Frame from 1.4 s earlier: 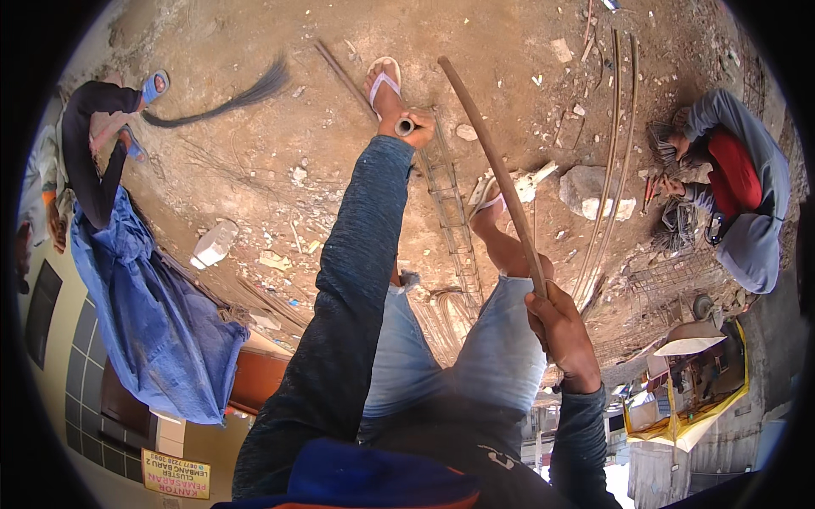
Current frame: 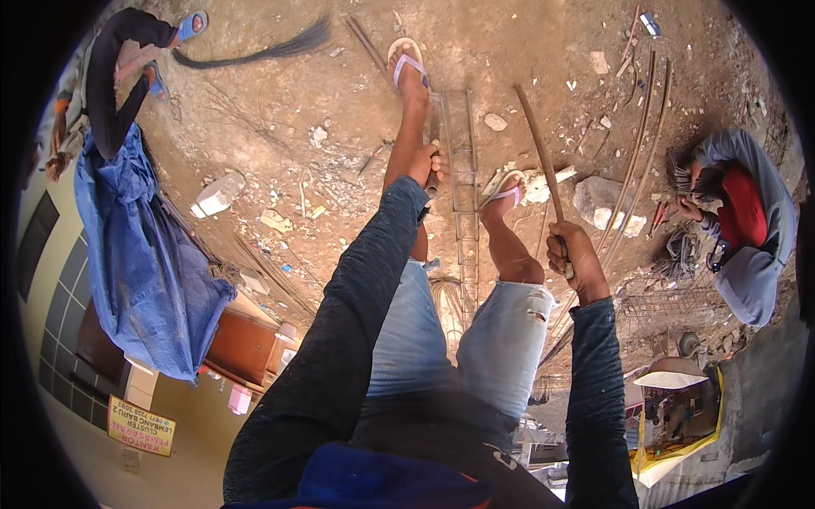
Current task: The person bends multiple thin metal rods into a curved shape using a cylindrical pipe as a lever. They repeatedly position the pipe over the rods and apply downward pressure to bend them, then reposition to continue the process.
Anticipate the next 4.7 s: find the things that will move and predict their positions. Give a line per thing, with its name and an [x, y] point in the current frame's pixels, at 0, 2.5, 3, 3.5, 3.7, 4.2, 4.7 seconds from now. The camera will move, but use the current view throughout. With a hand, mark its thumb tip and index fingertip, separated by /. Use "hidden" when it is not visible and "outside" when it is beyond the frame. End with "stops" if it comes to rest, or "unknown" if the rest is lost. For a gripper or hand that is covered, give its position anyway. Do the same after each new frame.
short pipe-handled bending tool: [433, 146] [439, 101] stops
long metal lever bar: [549, 172] hidden hidden [443, 14] [442, 11] outside [472, 9]
left hand: [437, 146]/[440, 153] [451, 95]/[458, 100] [452, 100]/[457, 104] [448, 96]/[449, 98] stops

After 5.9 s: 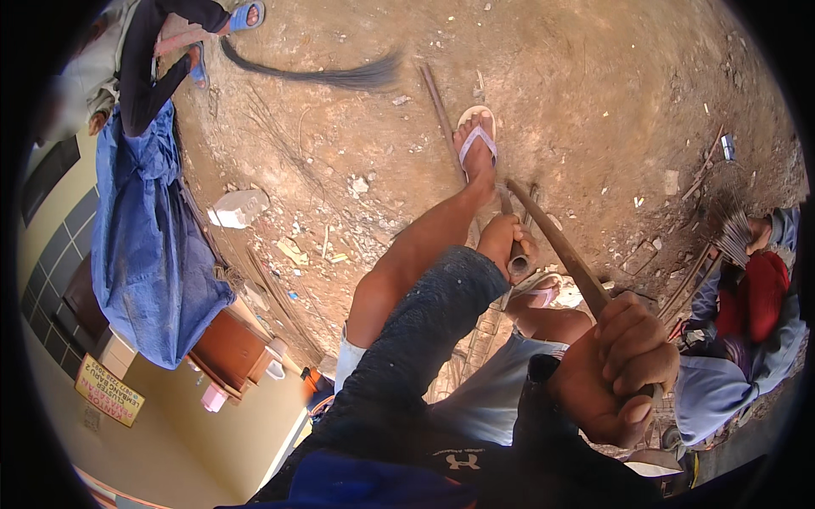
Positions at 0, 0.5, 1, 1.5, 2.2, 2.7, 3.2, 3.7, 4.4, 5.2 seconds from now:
short pipe-handled bending tool: [514, 244] [509, 237] [535, 223] [524, 222] [544, 216] [522, 169] [496, 232] [500, 233] [501, 240] [509, 241]
long metal lever bar: [570, 261] [590, 310] [565, 210] [574, 244] [498, 357] [546, 300] [566, 295] [591, 292] [564, 291] [574, 278]
left hand: [518, 216]/[508, 223] [517, 212]/[509, 214] [535, 208]/[543, 215] [534, 219]/[533, 223] [540, 196]/[534, 199] [519, 194]/[522, 214] [505, 261]/[507, 274] [510, 264]/[513, 279] [509, 253]/[510, 265] [520, 254]/[519, 270]
right hand: [640, 419]/[621, 388] [644, 396]/[616, 380] [669, 271]/[682, 267] [624, 342]/[645, 340] [480, 396]/[490, 401] [540, 380]/[547, 386] [588, 376]/[585, 396] [615, 408]/[616, 430] [589, 375]/[591, 399] [609, 375]/[612, 383]

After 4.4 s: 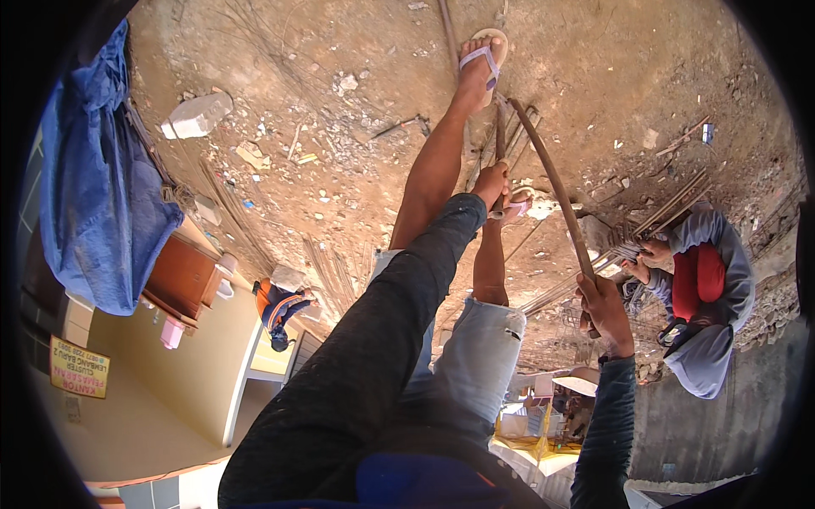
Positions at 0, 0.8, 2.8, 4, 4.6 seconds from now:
short pipe-handled bending tool: [500, 150] [505, 152] [496, 156] [516, 137] [528, 143]
long metal lever bar: [564, 204] [577, 195] [576, 209] [554, 184] [536, 214]
left hand: [506, 163]/[507, 174] [514, 165]/[512, 179] [506, 137]/[500, 138] [520, 128]/[523, 134] [524, 120]/[518, 123]
right hand: [583, 278]/[582, 299] [604, 278]/[603, 286] [587, 264]/[579, 277] [574, 252]/[566, 260] [531, 258]/[528, 274]

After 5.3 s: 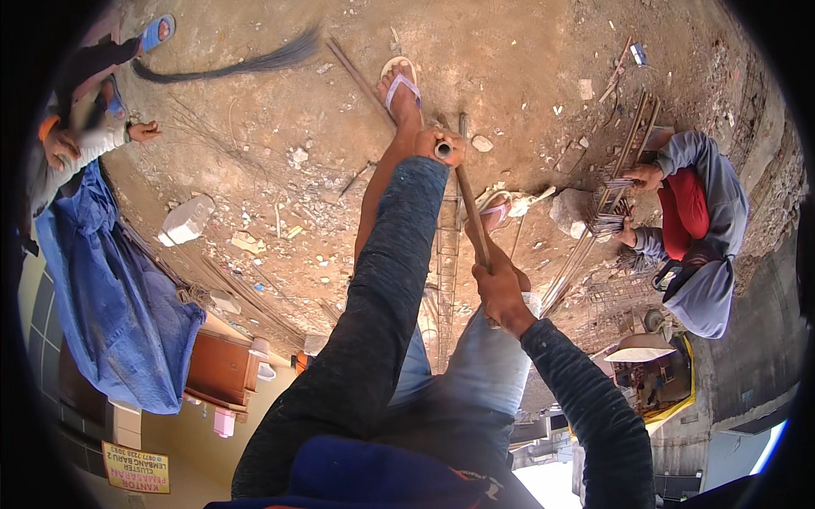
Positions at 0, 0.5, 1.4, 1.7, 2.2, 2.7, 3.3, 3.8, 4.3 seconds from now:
short pipe-handled bending tool: [443, 149] [452, 146] [467, 150] [451, 157] [423, 207] [385, 202] [371, 183] stops
long metal lever bar: [472, 214] [474, 223] [465, 248] [469, 256] [553, 262] [526, 151] [497, 145] [510, 142] [523, 125]
long rebar cage: [447, 248] [447, 248] [447, 248] [447, 248] [447, 248] [447, 248] [456, 187] [456, 196] [436, 211]
left hand: [441, 130]/[431, 134] [449, 129]/[441, 131] [457, 129]/[458, 130] [447, 132]/[446, 132] [431, 207]/[434, 210] [401, 221]/[391, 221] [464, 201]/[441, 181] [458, 199]/[446, 192] [434, 198]/[436, 189]
right hand: [474, 265]/[478, 262] [486, 264]/[492, 274] [476, 288]/[479, 293] [478, 283]/[482, 292] [544, 280]/[545, 281] [528, 196]/[537, 198] [500, 186]/[503, 199] [512, 190]/[515, 200] [519, 180]/[527, 184]

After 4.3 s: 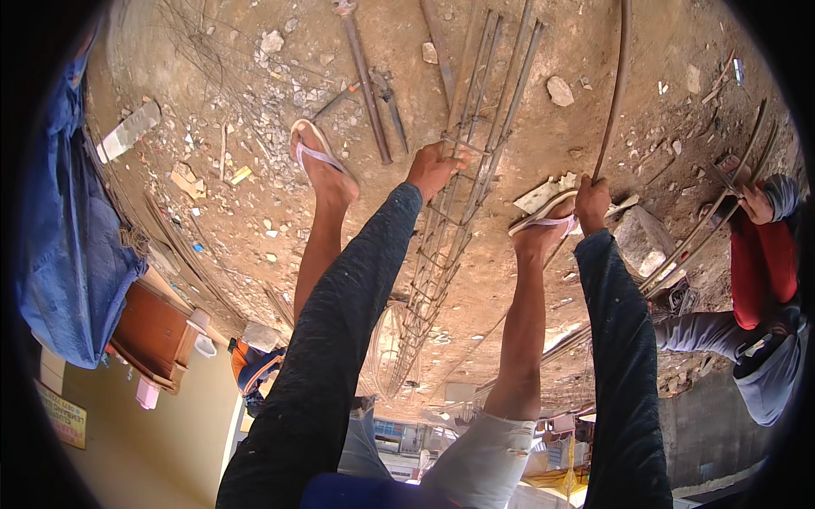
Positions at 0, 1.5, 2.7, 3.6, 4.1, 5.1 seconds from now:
short pipe-handled bending tool: [367, 83] [367, 83] [367, 83] [355, 64] [432, 133] [524, 43]
long rebar cage: [461, 178] [503, 217] [483, 199] [494, 189] stops
rusty straight pipe: [441, 53] [441, 53] [417, 42] [326, 12] stops
left hand: [459, 160]/[465, 150] [482, 180]/[491, 182] [434, 107]/[412, 96] [375, 127]/[360, 123] [409, 198]/[402, 187] [492, 127]/[475, 107]
right hand: [584, 174]/[591, 184] [540, 231]/[556, 225] [539, 195]/[537, 199] [536, 182]/[529, 194] [605, 144]/[614, 145] [756, 159]/[731, 133]

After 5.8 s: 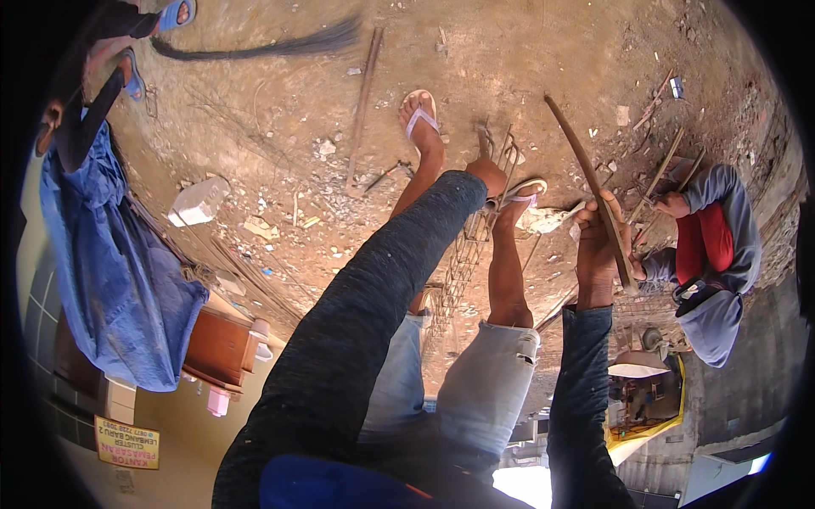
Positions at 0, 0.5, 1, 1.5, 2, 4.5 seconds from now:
short pipe-handled bending tool: [486, 155] [470, 162] [473, 170] [483, 184] [494, 174] [481, 188]
long metal lever bar: [595, 185] [670, 209] [645, 223] [644, 233] [638, 179] hidden
left hand: [487, 187]/[486, 183] [474, 163]/[472, 162] [479, 167]/[479, 170] [489, 174]/[488, 171] [502, 179]/[497, 173] [479, 208]/[492, 213]
right hand: [623, 213]/[604, 189] [639, 170]/[627, 164] [614, 186]/[619, 178] [613, 198]/[613, 189] [644, 146]/[628, 152] unknown

